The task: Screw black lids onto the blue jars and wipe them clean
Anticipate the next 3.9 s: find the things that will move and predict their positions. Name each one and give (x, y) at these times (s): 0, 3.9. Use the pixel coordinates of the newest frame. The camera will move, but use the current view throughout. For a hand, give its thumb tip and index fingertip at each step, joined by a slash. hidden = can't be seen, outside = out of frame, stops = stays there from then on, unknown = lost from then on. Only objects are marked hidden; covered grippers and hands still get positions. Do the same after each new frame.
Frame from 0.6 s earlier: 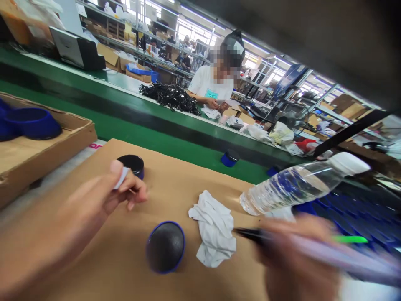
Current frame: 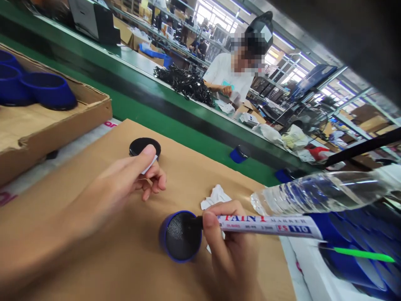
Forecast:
blue jar with black lid: (181, 236) (201, 196)
white paint marker: (260, 224) (73, 130)
left hand: (170, 148)/(155, 183) (164, 194)/(186, 159)
right hand: (205, 210)/(206, 223) (189, 208)/(203, 158)

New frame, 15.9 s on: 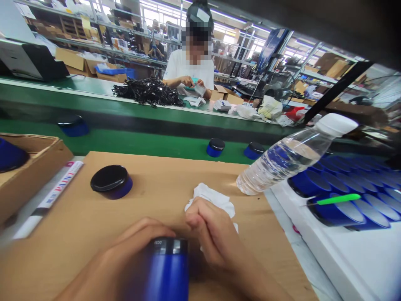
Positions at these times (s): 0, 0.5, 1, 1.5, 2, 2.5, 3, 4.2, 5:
blue jar with black lid: (160, 252) (158, 247) (161, 250) (162, 253) (161, 249) (161, 252) (156, 235) (159, 242) (161, 241)
right hand: (190, 213)/(191, 235) (177, 231)/(167, 225) (183, 220)/(180, 230) (185, 212)/(191, 220) (182, 235)/(182, 232) (178, 231)/(181, 239) (175, 225)/(169, 227) (169, 225)/(170, 232) (206, 184)/(205, 186)

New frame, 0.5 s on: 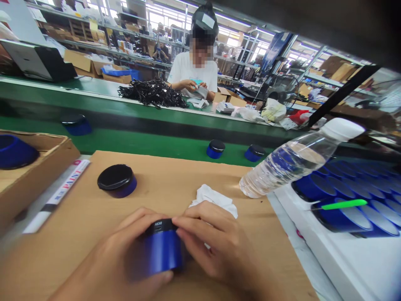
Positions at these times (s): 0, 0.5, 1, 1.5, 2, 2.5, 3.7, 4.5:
blue jar with black lid: (163, 247) (166, 250) (167, 252) (165, 249) (165, 251) (160, 234) (163, 241) (165, 241)
left hand: (163, 257)/(169, 221) (163, 265)/(175, 226) (163, 267)/(180, 227) (168, 260)/(176, 224) (160, 258)/(176, 227) (150, 242)/(161, 214) (150, 248)/(163, 216) (156, 245)/(166, 216)
right hand: (181, 231)/(171, 225) (187, 221)/(184, 230) (190, 212)/(195, 221) (186, 235)/(186, 233) (184, 230)/(187, 239) (179, 225)/(173, 227) (173, 225)/(174, 232) (211, 186)/(209, 188)

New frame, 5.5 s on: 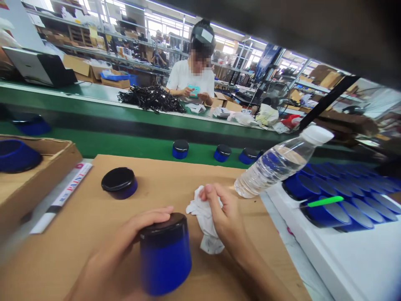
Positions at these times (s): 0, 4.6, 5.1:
clear plastic bottle: (281, 164) hidden (286, 176)

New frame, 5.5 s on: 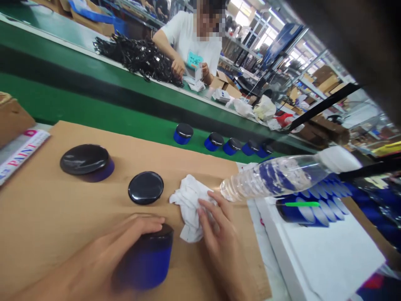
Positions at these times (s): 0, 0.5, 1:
blue jar with black lid: hidden (152, 272) (145, 286)
white cloth: (192, 207) (184, 218) (186, 226)
right hand: (219, 206)/(226, 192) (173, 246)/(168, 252) (160, 258)/(151, 262)

